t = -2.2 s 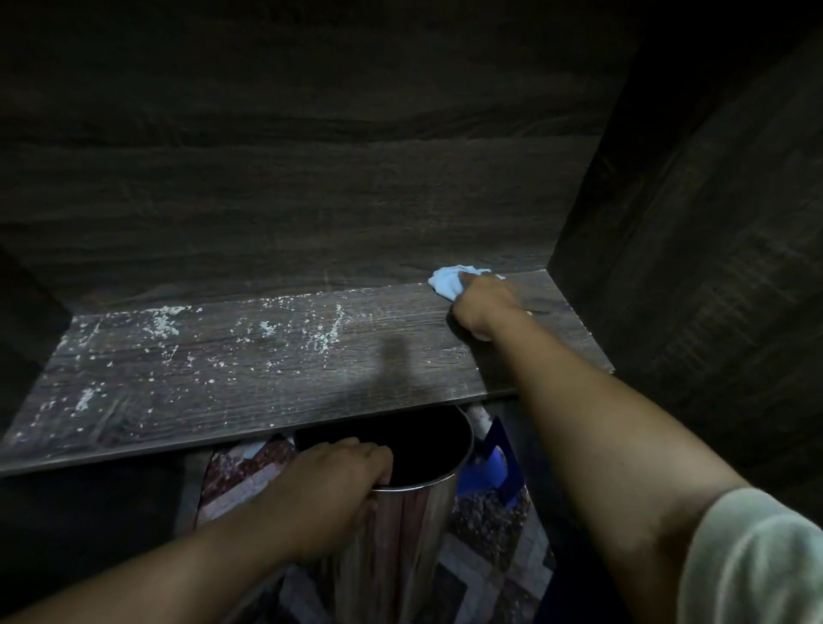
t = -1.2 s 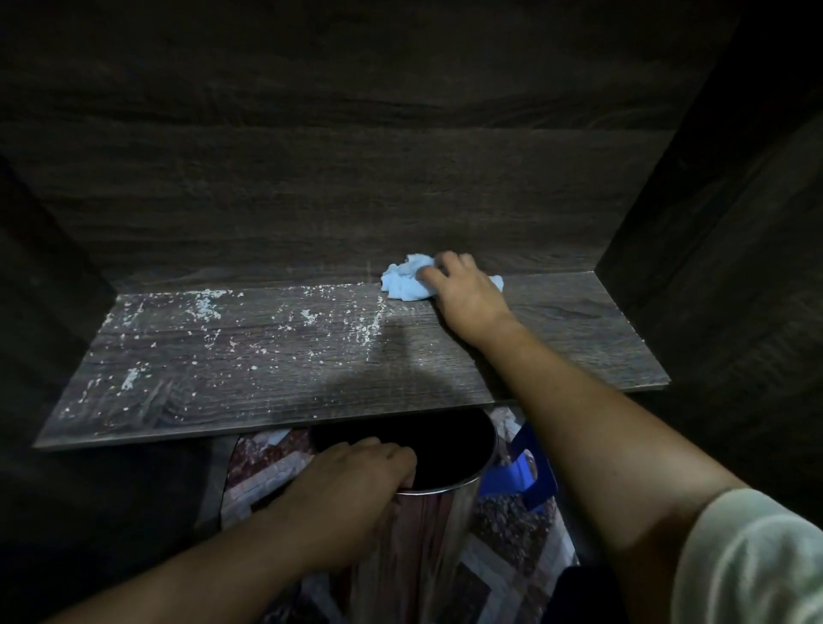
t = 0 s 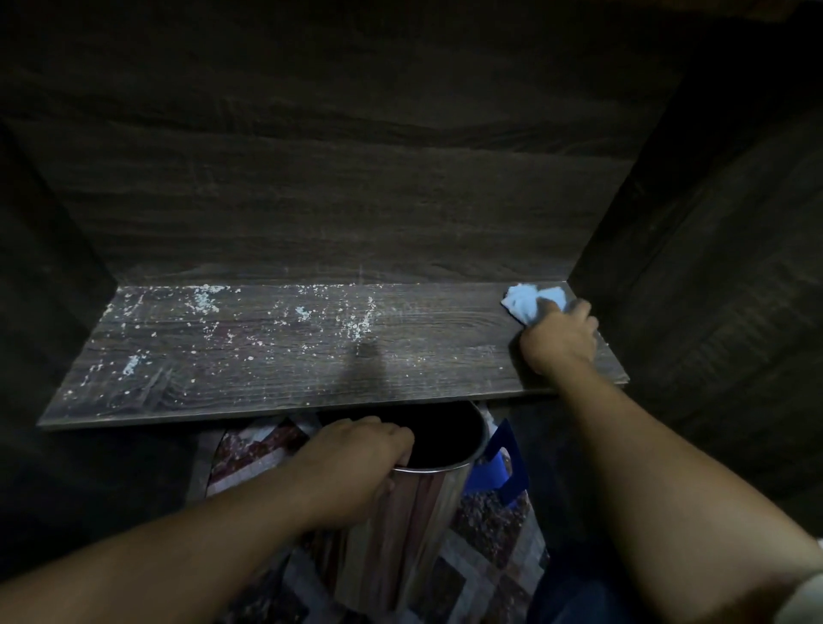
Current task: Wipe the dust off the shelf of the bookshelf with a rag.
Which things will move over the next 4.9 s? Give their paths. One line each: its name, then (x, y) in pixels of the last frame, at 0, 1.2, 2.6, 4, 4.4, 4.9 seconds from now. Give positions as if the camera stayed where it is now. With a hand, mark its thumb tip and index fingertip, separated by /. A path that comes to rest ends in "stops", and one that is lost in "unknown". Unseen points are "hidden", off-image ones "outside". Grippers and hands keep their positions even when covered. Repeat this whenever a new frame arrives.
light blue rag: (532, 302) (435, 381) (587, 312) (470, 316) (515, 281) (427, 287)
shiny metal trash can: (397, 491) (384, 522) (465, 505) (449, 476) (422, 478) (379, 489)
left hand: (403, 465)/(411, 450) (386, 490)/(394, 469) (460, 481)/(469, 464) (441, 458)/(445, 444) (416, 458)/(421, 446) (378, 466)/(384, 453)
right hand: (530, 328)/(544, 298) (446, 374)/(414, 359) (606, 338)/(597, 309) (484, 333)/(478, 307) (523, 305)/(530, 277) (437, 314)/(431, 281)

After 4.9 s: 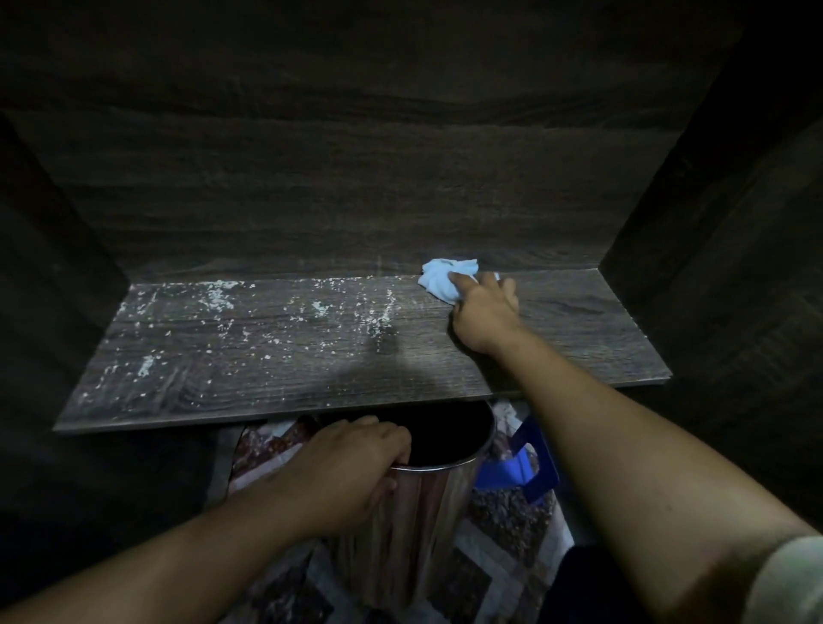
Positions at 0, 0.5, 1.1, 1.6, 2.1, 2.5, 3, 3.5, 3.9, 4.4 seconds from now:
light blue rag: (449, 278) (412, 283) (424, 325) (436, 375) (457, 329) (412, 343) (415, 405) (508, 331) (416, 353) (426, 373)
shiny metal trash can: (405, 495) (376, 502) (391, 518) (394, 547) (403, 528) (408, 545) (423, 543) (414, 542) (394, 548) (391, 546)
left hand: (403, 471)/(410, 457) (373, 477)/(384, 461) (391, 481)/(402, 459) (390, 506)/(399, 482) (399, 492)/(408, 474) (398, 512)/(415, 491) (410, 504)/(428, 487) (407, 509)/(423, 491) (383, 523)/(391, 504) (380, 520)/(392, 498)
right hand: (459, 307)/(452, 271) (431, 310)/(409, 271) (444, 358)/(421, 314) (467, 392)/(430, 366) (482, 356)/(461, 317) (436, 371)/(414, 332) (444, 405)/(403, 388) (512, 365)/(514, 322) (432, 382)/(418, 345) (455, 382)/(436, 358)

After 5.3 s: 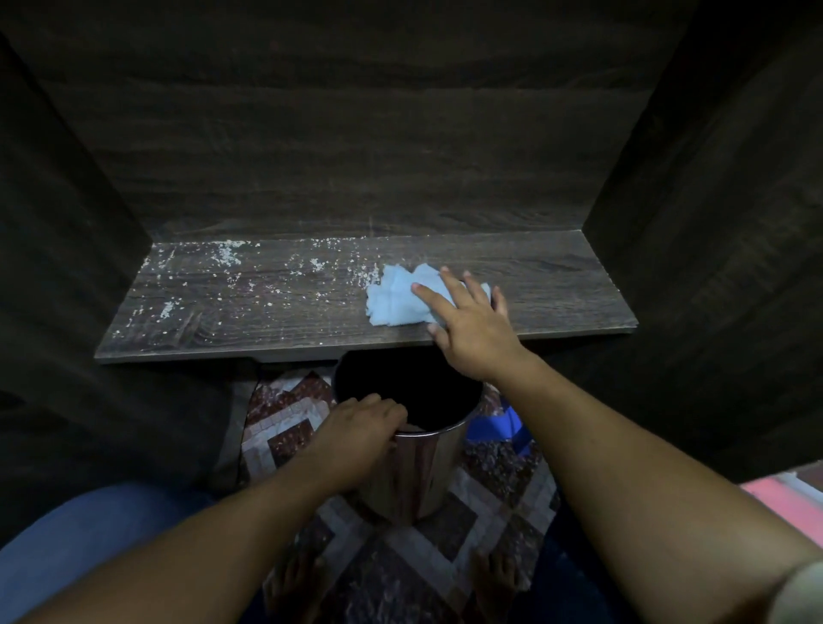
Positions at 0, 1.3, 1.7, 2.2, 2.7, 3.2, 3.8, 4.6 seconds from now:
light blue rag: (415, 296) (435, 300) (438, 301) (438, 297) (443, 300) (463, 289) (372, 205) (382, 232)
shiny metal trash can: (409, 435) (399, 405) (398, 407) (397, 408) (410, 439) (415, 425) (388, 411) (392, 408)
left hand: (386, 461)/(390, 441) (392, 322)/(391, 299) (411, 320)/(406, 285) (418, 315)/(411, 275) (419, 310)/(420, 277) (447, 291)/(448, 263) (353, 228)/(357, 216) (355, 247)/(374, 226)
right hand: (432, 319)/(417, 282) (432, 422)/(426, 402) (418, 462)/(406, 424) (423, 444)/(417, 429) (438, 432)/(424, 412) (434, 415)/(421, 404) (411, 412)/(397, 393) (409, 410)/(402, 392)

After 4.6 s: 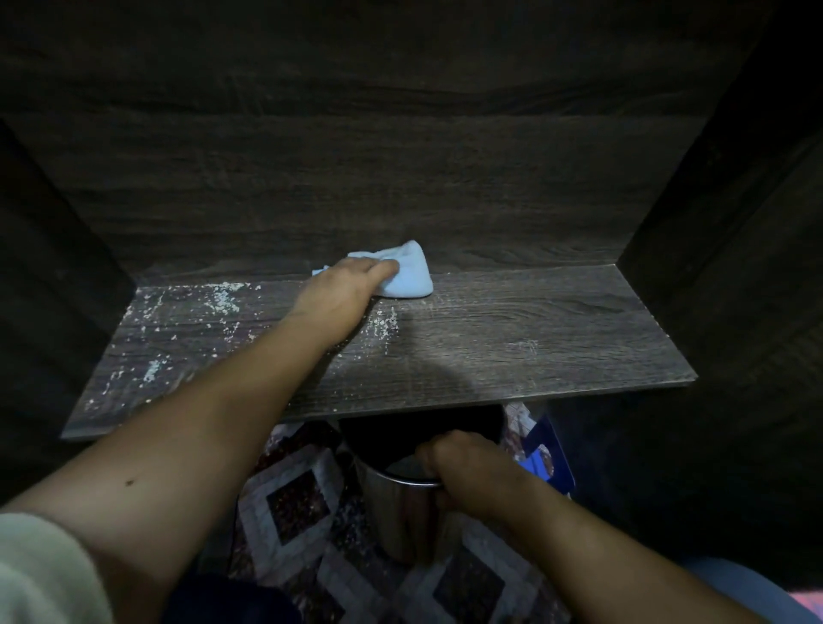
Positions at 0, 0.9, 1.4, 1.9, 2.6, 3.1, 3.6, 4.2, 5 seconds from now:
light blue rag: (400, 272) (413, 313) (429, 352) (446, 402) (401, 342) (442, 380) (406, 352) (453, 389) (430, 367)
shiny metal trash can: (417, 480) (421, 500) (418, 518) (419, 539) (419, 530) (417, 539) (427, 535) (431, 547) (437, 534)
left hand: (369, 289)/(391, 265) (384, 336)/(406, 307) (389, 372)/(421, 346) (397, 405)/(440, 383) (376, 372)/(390, 334) (424, 398)/(432, 360) (399, 386)/(394, 342) (438, 409)/(445, 366) (406, 391)/(418, 352)
right hand: (437, 483)/(427, 459) (444, 501)/(432, 475) (444, 520)/(434, 506) (451, 536)/(433, 519) (446, 530)/(429, 506) (448, 546)/(434, 520) (454, 533)/(440, 517) (457, 553)/(446, 533) (463, 525)/(447, 510)

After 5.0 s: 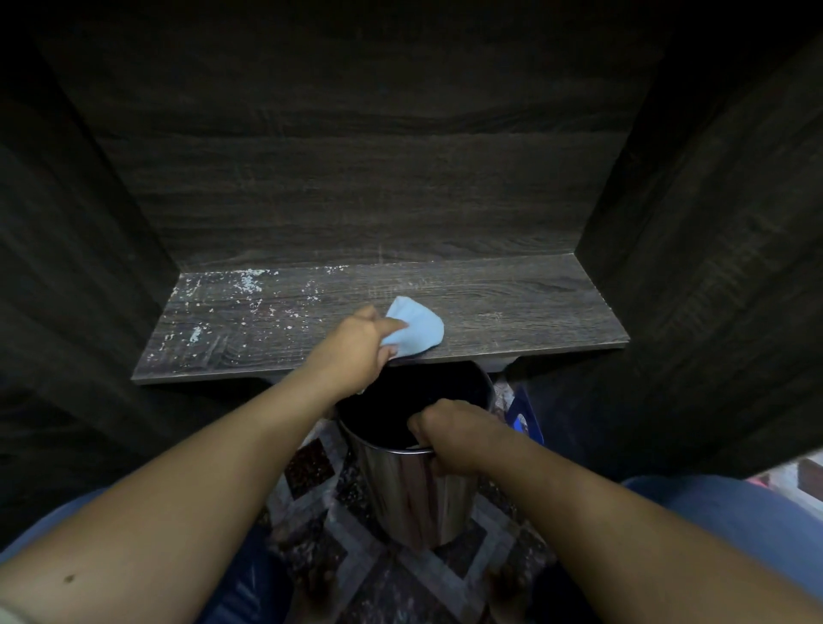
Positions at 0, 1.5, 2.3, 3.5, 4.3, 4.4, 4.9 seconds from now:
light blue rag: (411, 328) (345, 266) (379, 302) (396, 346) (380, 336) (386, 345) (271, 304)
shiny metal trash can: (415, 452) (374, 424) (375, 429) (388, 446) (382, 450) (380, 452) (363, 447)
left hand: (392, 345)/(402, 317) (312, 280)/(336, 260) (350, 313)/(369, 299) (360, 352)/(383, 341) (364, 352)/(372, 325) (376, 359)/(381, 331) (265, 324)/(260, 302)
right hand: (435, 445)/(423, 435) (393, 432)/(385, 421) (400, 429)/(389, 419) (409, 441)/(400, 432) (404, 450)/(396, 441) (403, 452)/(395, 443) (382, 446)/(375, 436)

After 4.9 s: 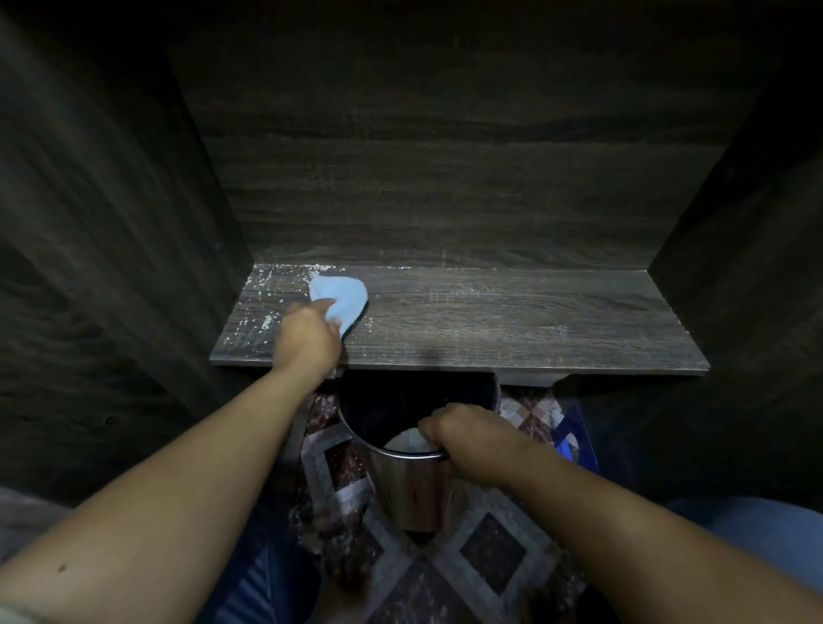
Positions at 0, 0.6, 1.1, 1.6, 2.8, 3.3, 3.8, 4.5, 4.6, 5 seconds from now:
light blue rag: (339, 300) (397, 316) (436, 364) (418, 319) (438, 305) (439, 350) (373, 304) (239, 305) (241, 307) (266, 305)
shiny metal trash can: (419, 449) (424, 455) (424, 453) (429, 454) (437, 452) (434, 452) (407, 443) stops
left hand: (334, 318)/(329, 297) (389, 332)/(389, 310) (415, 365)/(433, 356) (392, 343)/(407, 318) (414, 328)/(427, 299) (411, 358)/(432, 339) (347, 323)/(359, 295) (235, 340)/(232, 320) (242, 342)/(234, 319) (260, 339)/(262, 323)
right hand: (438, 450)/(431, 440) (449, 451)/(439, 445) (455, 447)/(442, 443) (454, 447)/(443, 442) (465, 449)/(453, 441) (464, 446)/(448, 439) (429, 436)/(420, 427) (419, 437)/(413, 430) (418, 437)/(413, 428) (421, 443)/(419, 430)

